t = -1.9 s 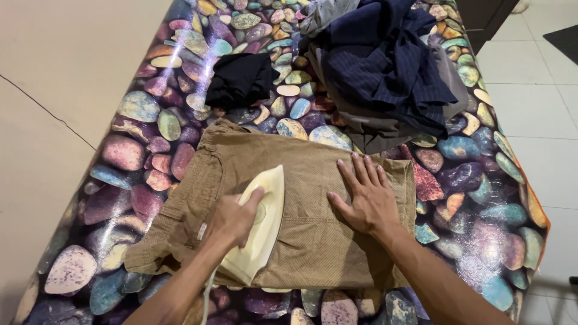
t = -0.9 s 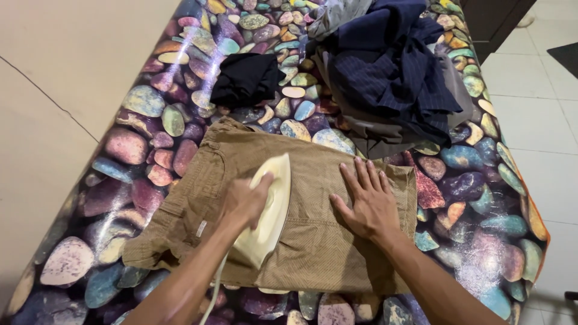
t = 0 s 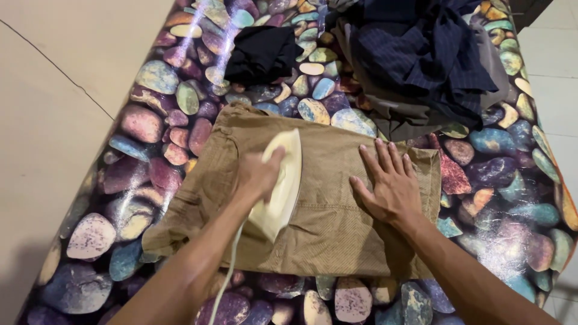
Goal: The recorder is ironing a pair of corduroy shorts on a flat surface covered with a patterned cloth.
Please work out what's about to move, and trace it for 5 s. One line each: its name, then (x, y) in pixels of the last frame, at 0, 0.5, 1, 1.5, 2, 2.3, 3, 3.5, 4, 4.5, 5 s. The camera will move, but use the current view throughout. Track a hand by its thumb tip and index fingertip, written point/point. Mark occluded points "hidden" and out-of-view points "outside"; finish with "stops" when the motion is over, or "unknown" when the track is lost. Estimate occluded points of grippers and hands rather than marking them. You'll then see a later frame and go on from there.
cream electric iron: (275, 185) (270, 198) (274, 171) (264, 189) (252, 179) (252, 174) (250, 175) (251, 176) (248, 175) (265, 182) (253, 179)
left hand: (282, 151)/(276, 180) (276, 161)/(272, 189) (279, 134)/(271, 162) (270, 154)/(266, 182) (253, 138)/(246, 163) (259, 133)/(255, 159) (258, 133)/(253, 160) (257, 136)/(254, 163) (254, 138)/(249, 169) (274, 144)/(266, 179) (262, 147)/(254, 171)
right hand: (353, 179)/(364, 145) (354, 179)/(365, 145) (352, 178)/(365, 145) (351, 177)/(364, 144) (281, 254)/(275, 231) (277, 262)/(265, 231) (270, 230)/(268, 207) (323, 175)/(331, 143) (353, 165)/(360, 137) (367, 166)/(383, 136) (371, 162)/(389, 134)

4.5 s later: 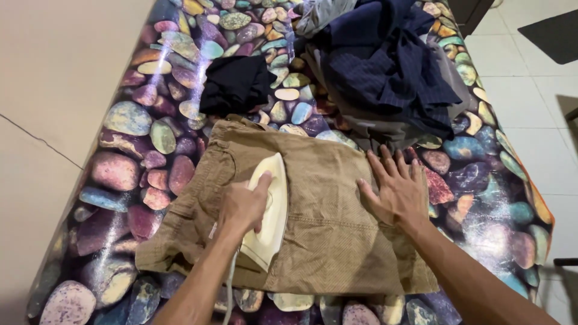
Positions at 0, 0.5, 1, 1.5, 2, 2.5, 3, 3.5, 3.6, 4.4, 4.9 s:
cream electric iron: (263, 212) (249, 210) (245, 214) (274, 197) (260, 218) (268, 184) (257, 186) (239, 223) (238, 224) (229, 217) (236, 195)
left hand: (268, 171)/(264, 208) (255, 175)/(249, 201) (248, 175)/(245, 208) (279, 162)/(274, 190) (265, 183)/(260, 214) (271, 147)/(264, 178) (261, 152)/(252, 181) (245, 190)/(232, 224) (245, 189)/(231, 222) (234, 180)/(222, 215) (239, 158)/(234, 186)
right hand: (361, 181)/(372, 149) (364, 176)/(377, 147) (295, 181)/(305, 151) (339, 184)/(347, 153) stops

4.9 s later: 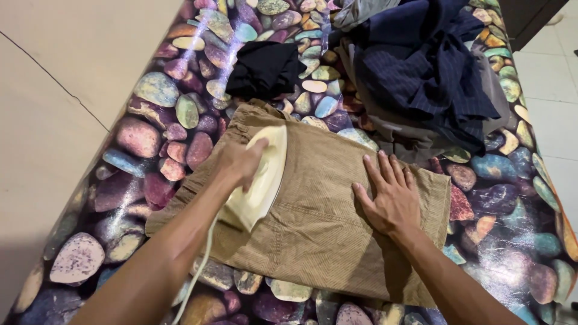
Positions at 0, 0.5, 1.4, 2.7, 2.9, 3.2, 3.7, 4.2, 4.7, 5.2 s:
cream electric iron: (256, 178) (261, 167) (249, 158) (246, 129) (243, 133) (240, 131) (231, 121) (241, 129) (250, 134) (282, 136)
left hand: (265, 143)/(255, 169) (268, 132)/(259, 159) (253, 121)/(244, 146) (272, 108)/(241, 123) (269, 113)/(230, 127) (265, 109)/(228, 121) (256, 100)/(220, 109) (268, 114)/(232, 119) (273, 119)/(240, 131) (309, 126)/(272, 127)
right hand: (355, 186)/(368, 155) (356, 185)/(368, 154) (356, 186)/(368, 155) (369, 199)/(392, 169) (373, 199)/(391, 167) (367, 185)/(397, 158) (276, 172)/(292, 141) (355, 201)/(377, 171) (356, 205)/(378, 175) (359, 206)/(388, 176)

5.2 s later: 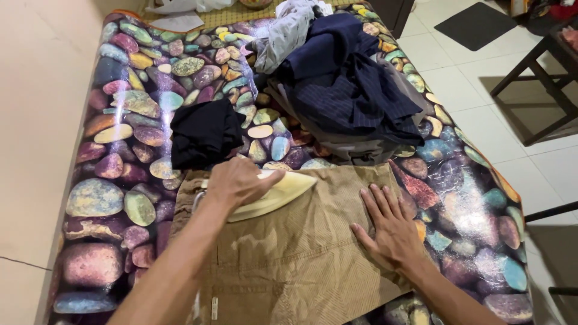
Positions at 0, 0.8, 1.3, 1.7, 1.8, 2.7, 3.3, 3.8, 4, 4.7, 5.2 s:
cream electric iron: (260, 193) (233, 204) (262, 194) (233, 204) (232, 204) (227, 209) (282, 193) (248, 200) (291, 186) (283, 191) (248, 202)
left hand: (282, 174)/(246, 188) (226, 177)/(213, 196) (256, 167)/(247, 186) (221, 178)/(212, 199) (221, 175)/(211, 198) (218, 182)/(208, 203) (272, 165)/(264, 182) (241, 172)/(234, 191) (289, 161)/(282, 174) (280, 163)/(270, 180) (243, 171)/(235, 190)
right hand: (355, 226)/(367, 189) (359, 227)/(367, 190) (359, 227)/(368, 189) (313, 212)/(316, 180) (326, 199)/(333, 168) (366, 197)/(374, 165) (371, 194)/(375, 164) (373, 194)/(376, 165) (374, 194)/(375, 165) (375, 198)/(379, 166) (376, 195)/(375, 170)

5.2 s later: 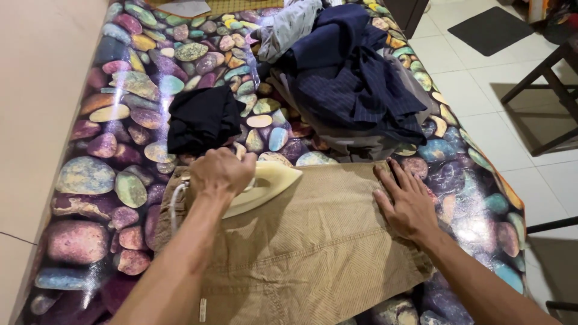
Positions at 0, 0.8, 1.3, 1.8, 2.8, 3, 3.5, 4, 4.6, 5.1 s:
cream electric iron: (247, 188) (230, 190) (304, 179) (293, 181) (321, 183) (324, 194) (316, 198) (381, 189) (355, 171) (370, 171)
left hand: (244, 157)/(235, 174) (228, 163)/(216, 180) (308, 150)/(298, 165) (293, 154)/(285, 167) (340, 146)/(305, 170) (335, 144)/(318, 185) (306, 160)/(310, 181) (228, 213)/(216, 189) (223, 217)/(205, 181) (220, 217)/(199, 184)
right hand: (377, 192)/(378, 167) (377, 191)/(374, 166) (377, 191)/(374, 166) (377, 191)/(374, 166) (380, 190)/(379, 164) (387, 185)/(383, 176) (322, 159)/(317, 170) (356, 169)/(375, 175) (342, 168)/(370, 166) (359, 166)/(392, 168)

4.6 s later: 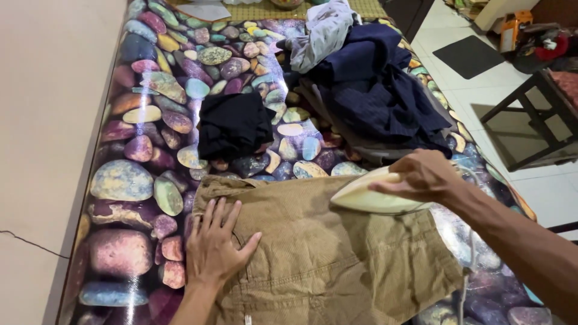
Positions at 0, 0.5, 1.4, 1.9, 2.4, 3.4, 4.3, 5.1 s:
cream electric iron: (387, 191) (399, 191) (349, 195) (375, 198) (372, 201) (385, 200) (386, 195) (364, 193)
left hand: (257, 237)/(237, 199) (253, 237)/(229, 201) (245, 233)/(228, 200) (239, 227)/(220, 196) (238, 218)/(220, 189) (237, 220)/(224, 190) (239, 220)/(225, 190) (224, 215)/(222, 190)
right hand: (377, 188)/(398, 186) (390, 186)/(419, 188) (327, 179)/(361, 191) (358, 184)/(395, 194) (356, 179)/(385, 195) (371, 178)/(390, 190) (374, 178)/(391, 182) (362, 162)/(366, 176)

